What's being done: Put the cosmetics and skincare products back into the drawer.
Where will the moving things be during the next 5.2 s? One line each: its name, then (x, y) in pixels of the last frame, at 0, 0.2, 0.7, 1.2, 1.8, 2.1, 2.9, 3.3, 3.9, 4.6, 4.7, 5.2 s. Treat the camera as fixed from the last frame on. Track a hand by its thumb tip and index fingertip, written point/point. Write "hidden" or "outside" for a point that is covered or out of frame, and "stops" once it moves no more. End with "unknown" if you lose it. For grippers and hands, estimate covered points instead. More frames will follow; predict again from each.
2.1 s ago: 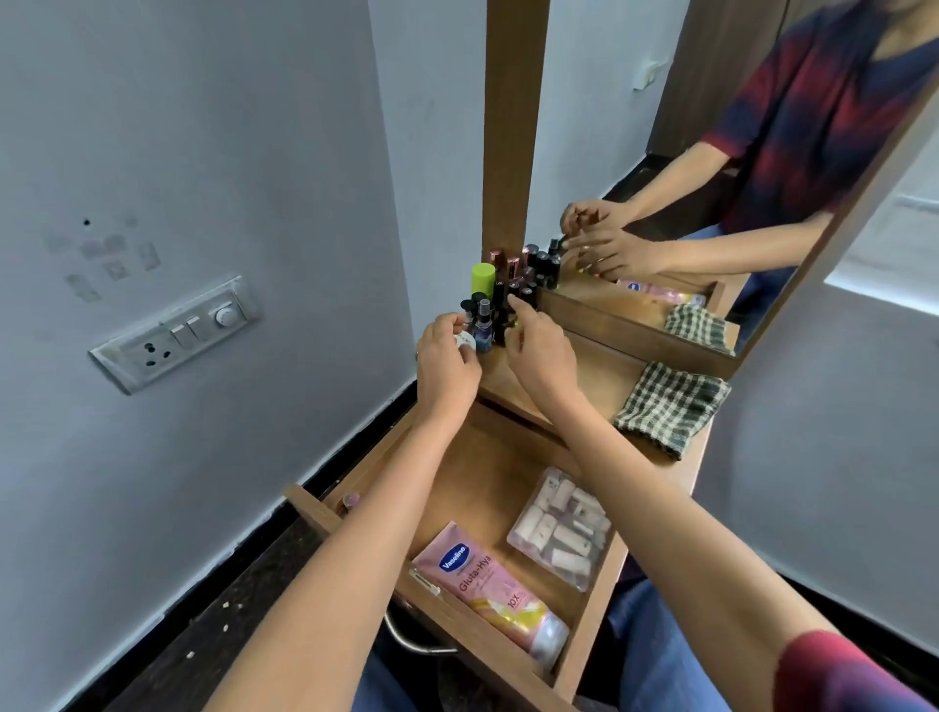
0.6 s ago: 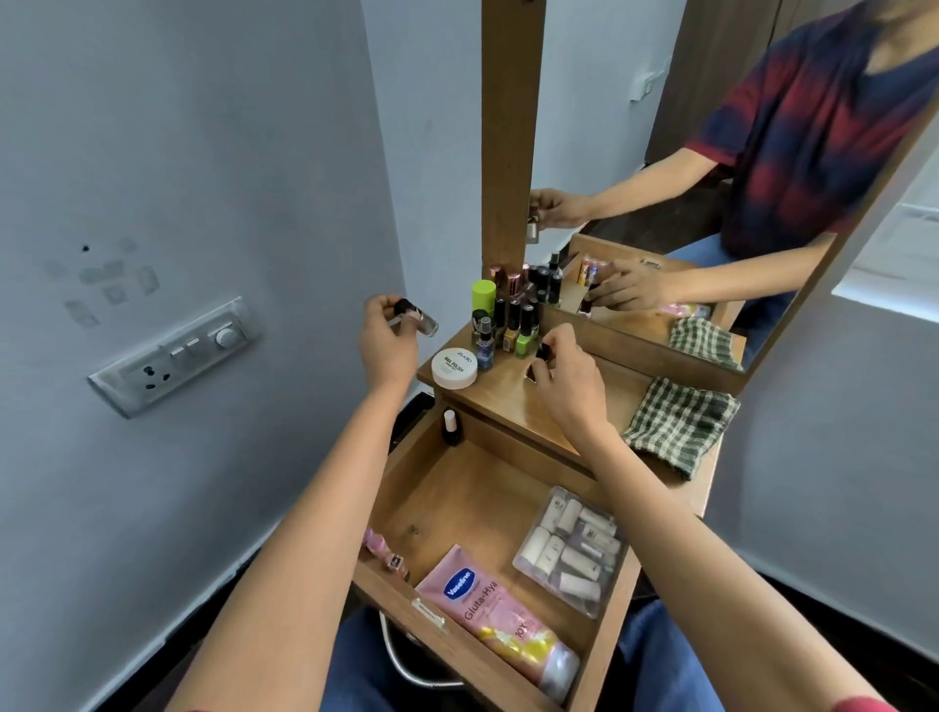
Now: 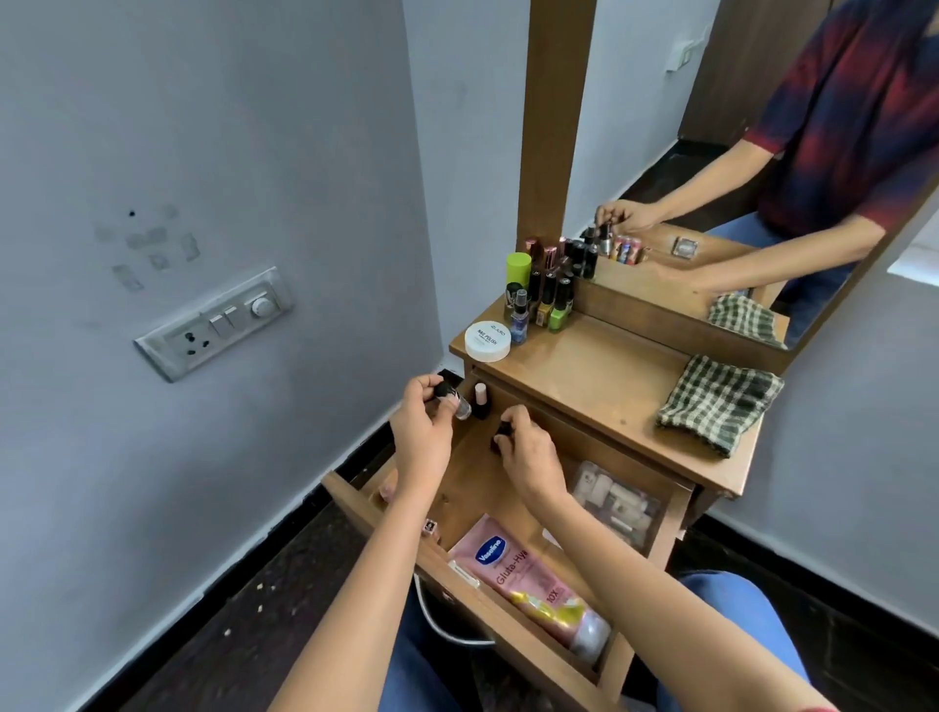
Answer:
black nail polish bottle: (500, 437) (495, 416) (493, 410) stops
silver-grey nail polish bottle: (453, 401) (451, 406) (466, 418) (480, 426) (501, 417) stops
brown shimmer nail polish bottle: hidden hidden hidden hidden hidden hidden hidden hidden hidden (555, 336) (556, 338) (527, 431)
glitter nail polish bottle: (512, 299) (512, 299) (512, 299) (512, 299) (512, 299) (512, 299) (512, 299) (512, 299) (512, 299) (491, 287) (480, 276) (457, 380)
left hand: (449, 397)/(438, 378) (448, 406)/(438, 389) (464, 419)/(454, 398) (478, 426)/(469, 405) (471, 434)/(471, 414) (473, 433)/(472, 413) (475, 426)/(472, 412) (482, 328)/(484, 307) (486, 305)/(511, 279) (484, 280)/(481, 269) (471, 270)/(465, 256) (445, 372)/(438, 360)
right hand: (502, 437)/(505, 422) (496, 423)/(500, 404) (493, 421)/(496, 419) (488, 449)/(485, 422) (502, 436)/(506, 422) (502, 436)/(507, 427) (519, 433)/(518, 430) (551, 330)/(548, 311) (537, 316)/(529, 288) (557, 326)/(562, 311) (556, 333)/(561, 315) (525, 435)/(531, 414)

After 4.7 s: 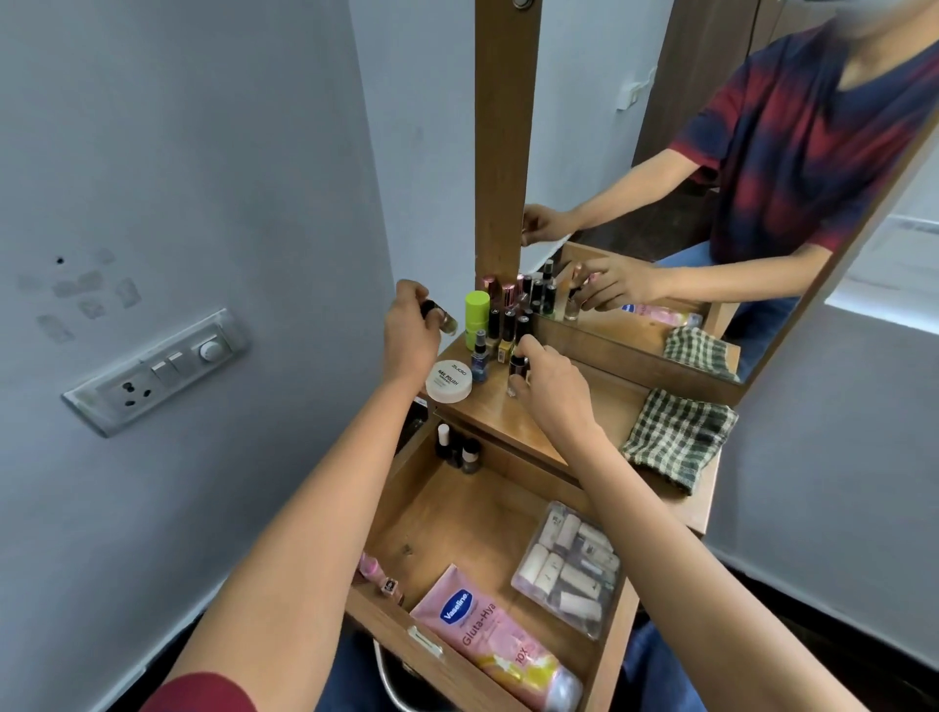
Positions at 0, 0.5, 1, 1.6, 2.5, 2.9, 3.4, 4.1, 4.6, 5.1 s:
brown shimmer nail polish bottle: (516, 377) (491, 475) (489, 470) (484, 464) stops
glitter nail polish bottle: (439, 316) (416, 427) (444, 479) (452, 485) (502, 478) stops
green nail polish bottle: (519, 347) (519, 347) (519, 347) (519, 347) (519, 347) (519, 347) (519, 347) (519, 347) (541, 356) (556, 375)
left hand: (429, 310)/(423, 296) (403, 418)/(396, 406) (437, 475)/(431, 457) (446, 480)/(440, 462) (457, 486)/(452, 470) (456, 485)/(451, 468) (459, 482)/(452, 466) (474, 309)/(486, 289) (493, 312)/(493, 306) (491, 310)/(496, 302)
right hand: (517, 372)/(521, 354) (489, 479)/(495, 457) (487, 480)/(494, 458) (489, 489)/(490, 471) (503, 496)/(511, 477) (506, 487)/(506, 483) (504, 495)/(505, 484) (535, 342)/(532, 311) (543, 335)/(547, 328) (555, 352)/(562, 348)

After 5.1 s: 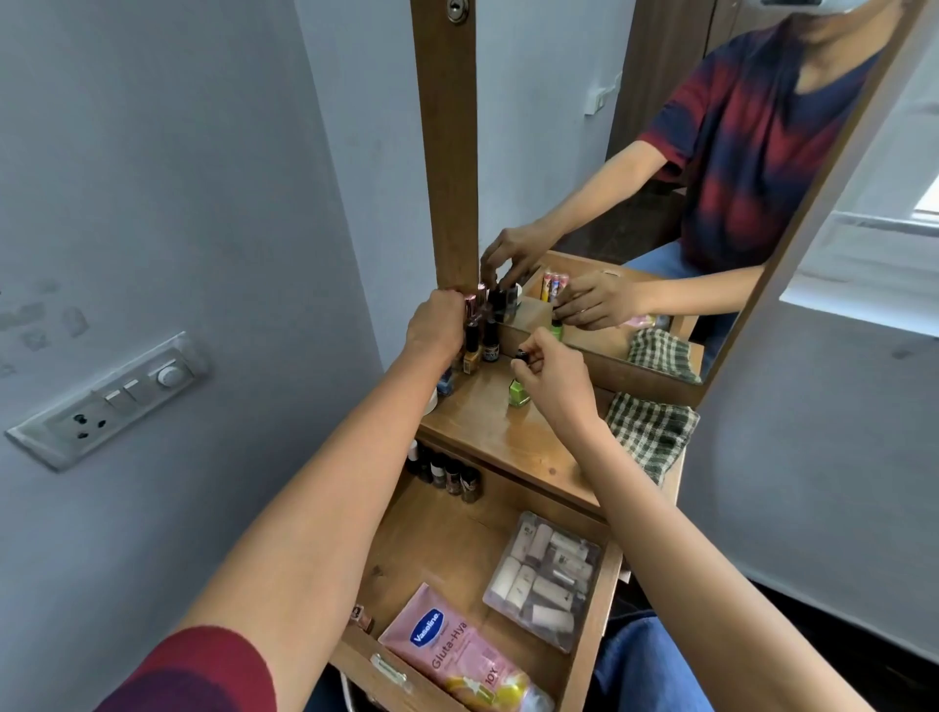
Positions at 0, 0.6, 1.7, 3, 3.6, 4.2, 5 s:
green nail polish bottle: (519, 385) (521, 391) (435, 505) (431, 485) stops
olive-gold nail polish bottle: hidden (435, 297) (396, 483) (404, 475) stops
orange nail polish bottle: (469, 354) (469, 354) (469, 354) (469, 354) (469, 354) (469, 354) (500, 385)
small blue spray bottle: (445, 382) (445, 382) (445, 382) (445, 382) (445, 382) (445, 382) (423, 384)
left hand: (452, 322)/(457, 313) (419, 268)/(430, 258) (393, 469)/(413, 456) (414, 493)/(419, 485) (416, 495)/(414, 489) (432, 375)/(417, 354) (436, 384)/(420, 376)
right hand: (516, 361)/(523, 357) (522, 368)/(531, 362) (432, 495)/(442, 478) (436, 502)/(436, 504) (437, 509)/(437, 504) (483, 341)/(473, 312) (498, 356)/(497, 344)

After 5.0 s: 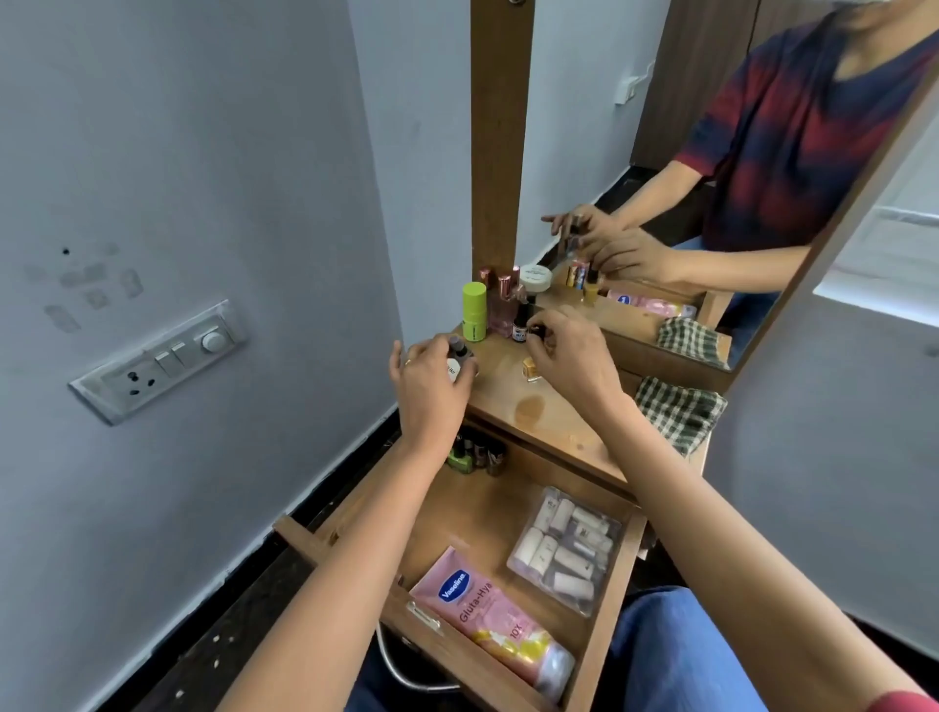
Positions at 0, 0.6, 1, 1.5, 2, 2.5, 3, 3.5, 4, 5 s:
orange nail polish bottle: (533, 363) (482, 472) stops
small blue spray bottle: (461, 357) (434, 475) (439, 482) (446, 485) (452, 492) (386, 511) (375, 509) stops
dark dropper bottle with white label: (521, 323) (521, 323) (521, 323) (521, 323) (521, 323) (521, 323) (521, 323) (521, 323) (519, 323) (536, 340)
left hand: (473, 357)/(458, 350) (445, 482)/(438, 463) (447, 486)/(440, 464) (449, 492)/(444, 470) (444, 499)/(452, 467) (339, 458)/(336, 444) (347, 464)/(345, 448) (413, 395)/(415, 384) (465, 311)/(460, 279) (469, 313)/(456, 283)
right hand: (533, 334)/(532, 323) (482, 457)/(492, 445) (477, 455)/(485, 441) (485, 464)/(491, 439) (455, 513)/(452, 495) (393, 527)/(396, 507) (386, 527)/(388, 502) (483, 409)/(479, 400) (521, 312)/(521, 272) (548, 329)/(547, 319)

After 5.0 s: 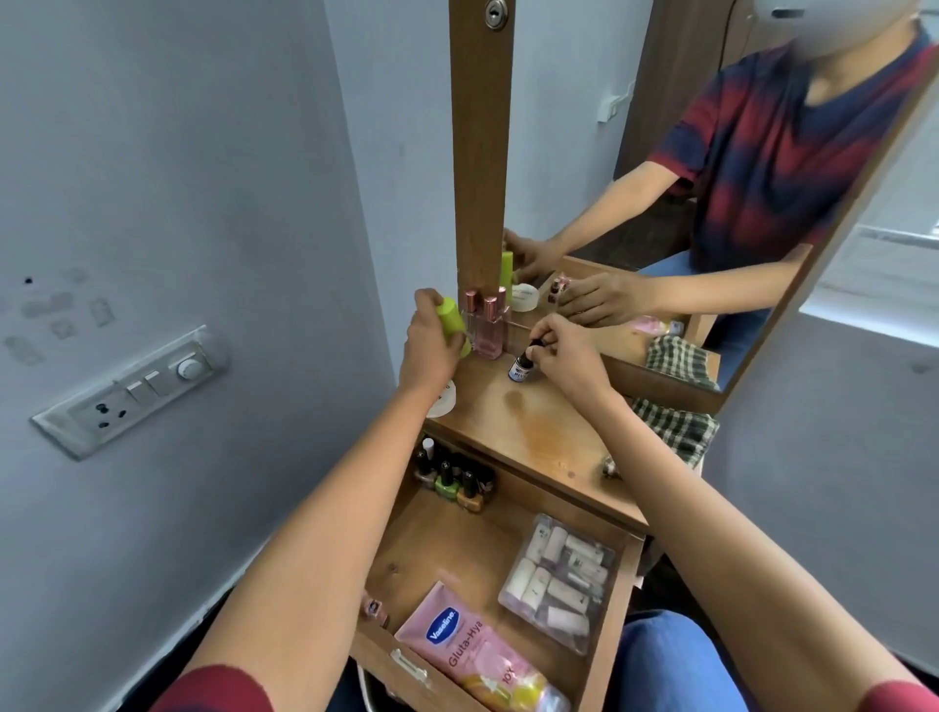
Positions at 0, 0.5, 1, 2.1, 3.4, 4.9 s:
lime green cylindrical container: (453, 326) (440, 422) (465, 516) (494, 511) (501, 496) (501, 496)
dark dropper bottle with white label: (524, 363) (516, 445) (522, 513) stops
left hand: (455, 336)/(441, 306) (453, 430)/(422, 397) (478, 527)/(448, 487) (492, 526)/(478, 493) (484, 531)/(483, 519) (475, 343)/(469, 321)
right hand: (535, 352)/(534, 342) (527, 428)/(535, 419) (524, 508)/(527, 493) (544, 512)/(535, 485) (540, 514)/(533, 487) (487, 348)/(500, 343)

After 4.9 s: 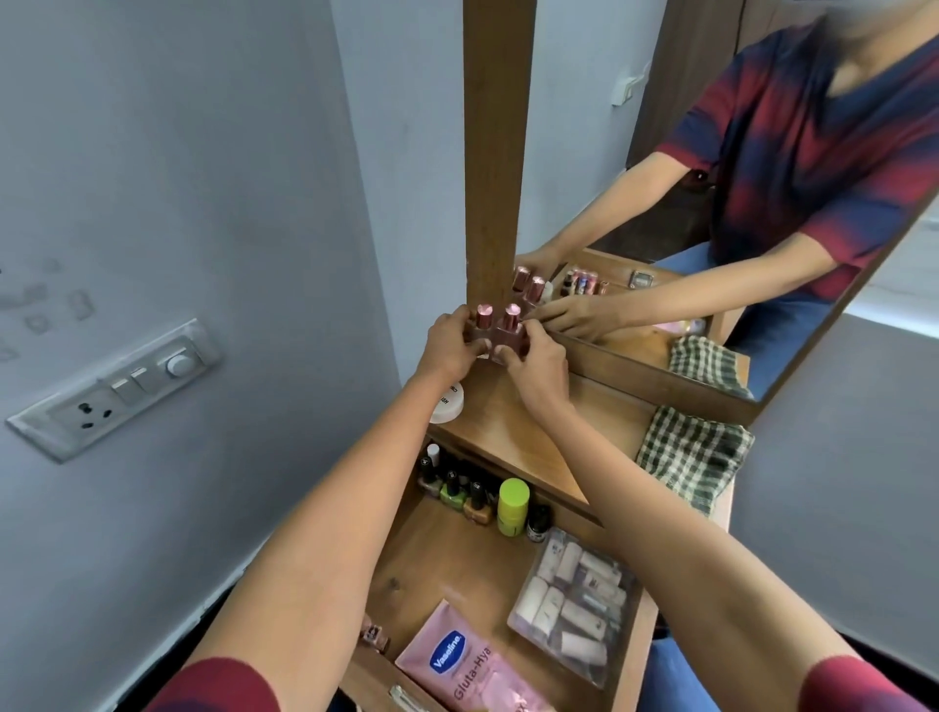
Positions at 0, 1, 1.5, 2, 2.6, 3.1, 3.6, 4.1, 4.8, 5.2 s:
clear perfume bottle with rose cap: (481, 332) (373, 556) (354, 571) (345, 585) (330, 595) (333, 632) (333, 632) (333, 632) hidden hidden
pink perfume bottle with rose cap: (508, 335) (432, 512) (421, 541) (401, 529) (385, 529) (383, 538) (380, 548) stops
round white cream jar: (448, 402) (448, 402) (448, 402) (448, 402) (448, 402) (448, 402) (436, 399) (439, 434) (434, 537) (430, 524)
left hand: (485, 341)/(479, 318) (405, 528)/(386, 488) (391, 539)/(364, 506) (382, 537)/(354, 505) (378, 541)/(349, 509) (402, 525)/(357, 485) (412, 412)/(408, 392) (380, 432)/(398, 422) (366, 541)/(370, 521) (367, 544)/(369, 521)
right hand: (498, 348)/(512, 342) (433, 525)/(448, 499) (424, 553)/(433, 524) (414, 535)/(409, 502) (397, 547)/(393, 525) (422, 519)/(410, 497) (431, 422)/(471, 380) (420, 460)/(449, 415) (432, 557)/(447, 519) (452, 549)/(443, 516)

